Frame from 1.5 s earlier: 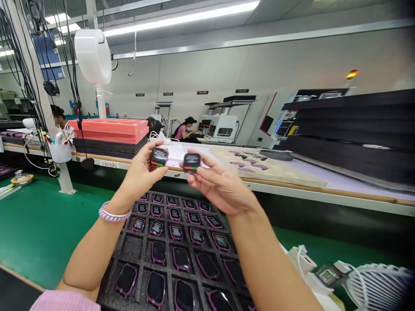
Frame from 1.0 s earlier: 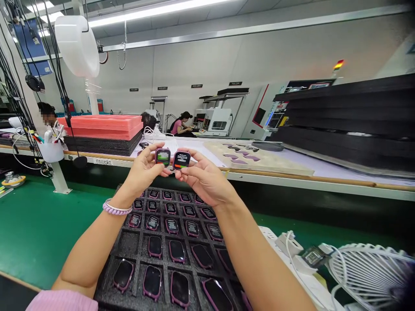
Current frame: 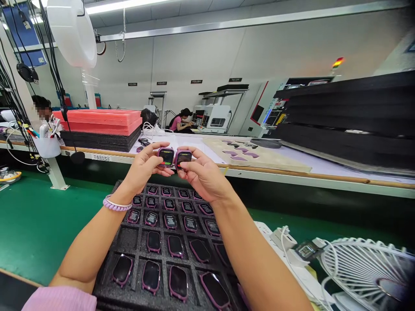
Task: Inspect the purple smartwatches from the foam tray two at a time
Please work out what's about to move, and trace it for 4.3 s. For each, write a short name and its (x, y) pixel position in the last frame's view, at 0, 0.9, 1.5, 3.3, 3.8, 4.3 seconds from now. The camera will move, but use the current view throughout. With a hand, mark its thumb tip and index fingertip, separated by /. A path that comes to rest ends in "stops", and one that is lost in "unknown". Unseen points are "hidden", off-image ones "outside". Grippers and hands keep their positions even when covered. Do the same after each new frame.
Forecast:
purple smartwatch: (167, 156) (157, 153) (157, 152) hidden hidden hidden
purple smartwatch: (184, 159) (186, 157) (183, 158) (296, 136) (247, 143) (216, 148)
left hand: (164, 160)/(169, 145) (162, 159)/(158, 142) (165, 159)/(158, 143) unknown
right hand: (179, 163)/(179, 150) (184, 163)/(184, 148) (182, 168)/(181, 148) (255, 135)/(243, 134) unknown

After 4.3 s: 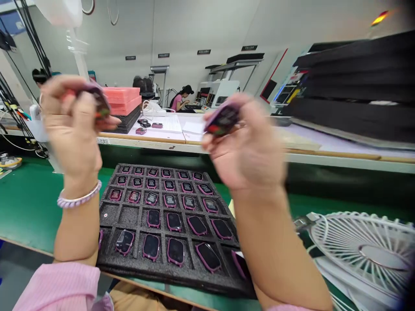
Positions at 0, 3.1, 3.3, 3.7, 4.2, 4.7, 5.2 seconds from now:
purple smartwatch: (152, 219) hidden (161, 184) (155, 187) stops
purple smartwatch: (174, 221) hidden (187, 186) (169, 189) stops

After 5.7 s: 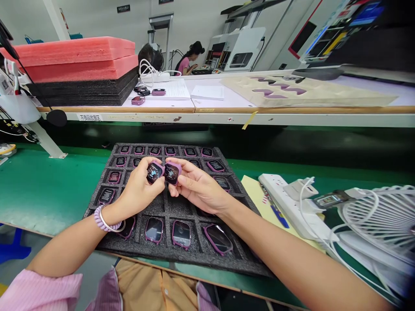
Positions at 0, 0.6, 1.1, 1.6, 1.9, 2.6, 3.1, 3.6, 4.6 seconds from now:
left hand: (160, 178)/(160, 164) (161, 178)/(160, 164) (161, 165)/(159, 160) (158, 163)/(159, 162) (162, 176)/(160, 161) stops
right hand: (177, 177)/(167, 162) (177, 177)/(167, 161) (177, 167)/(170, 158) (179, 165)/(173, 159) (176, 173)/(172, 160) stops

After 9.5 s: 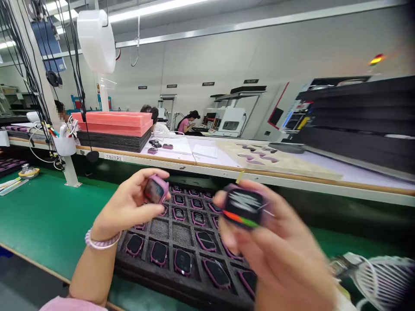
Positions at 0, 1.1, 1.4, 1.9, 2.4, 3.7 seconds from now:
purple smartwatch: (156, 190) (181, 188) (182, 188) (179, 185) (177, 161) (170, 165)
purple smartwatch: (244, 207) (204, 191) (205, 191) (201, 190) (197, 164) (190, 169)
left hand: (169, 202)/(166, 175) (185, 191)/(185, 174) (185, 191)/(186, 174) (179, 190)/(180, 170) (177, 171)/(180, 147) (181, 173)/(175, 153)
right hand: (231, 212)/(218, 180) (200, 192)/(199, 179) (199, 193)/(200, 179) (198, 191)/(197, 178) (205, 156)/(196, 153) (193, 175)/(187, 156)

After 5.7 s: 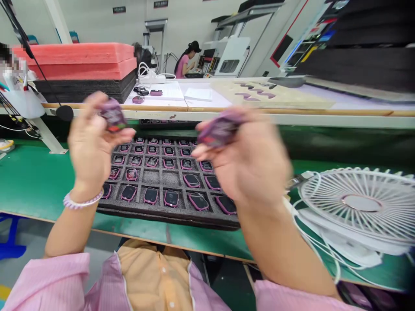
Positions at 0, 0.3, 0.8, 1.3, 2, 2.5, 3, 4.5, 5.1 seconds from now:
purple smartwatch: (112, 115) (156, 164) (153, 174) stops
purple smartwatch: (219, 130) (175, 168) (173, 169) (172, 172) (171, 177) stops
purple smartwatch: (192, 181) (192, 181) (192, 181) (192, 181) (171, 145) (151, 139) (150, 149) stops
purple smartwatch: (213, 182) (213, 182) (213, 182) (213, 182) (210, 164) (164, 140) (165, 146) (163, 151) (163, 151)
left hand: (113, 121)/(113, 109) (159, 164)/(159, 158) (154, 182)/(156, 169) (189, 175)/(183, 173) (180, 142)/(175, 143) (155, 145)/(156, 136) (155, 155)/(155, 141) (153, 159)/(156, 145) (153, 159)/(156, 145)
right hand: (221, 130)/(208, 128) (167, 169)/(169, 162) (170, 179)/(166, 166) (199, 161)/(198, 161) (205, 162)/(200, 159) (166, 144)/(163, 135) (170, 150)/(164, 141) (168, 157)/(164, 149) (168, 157)/(163, 149)

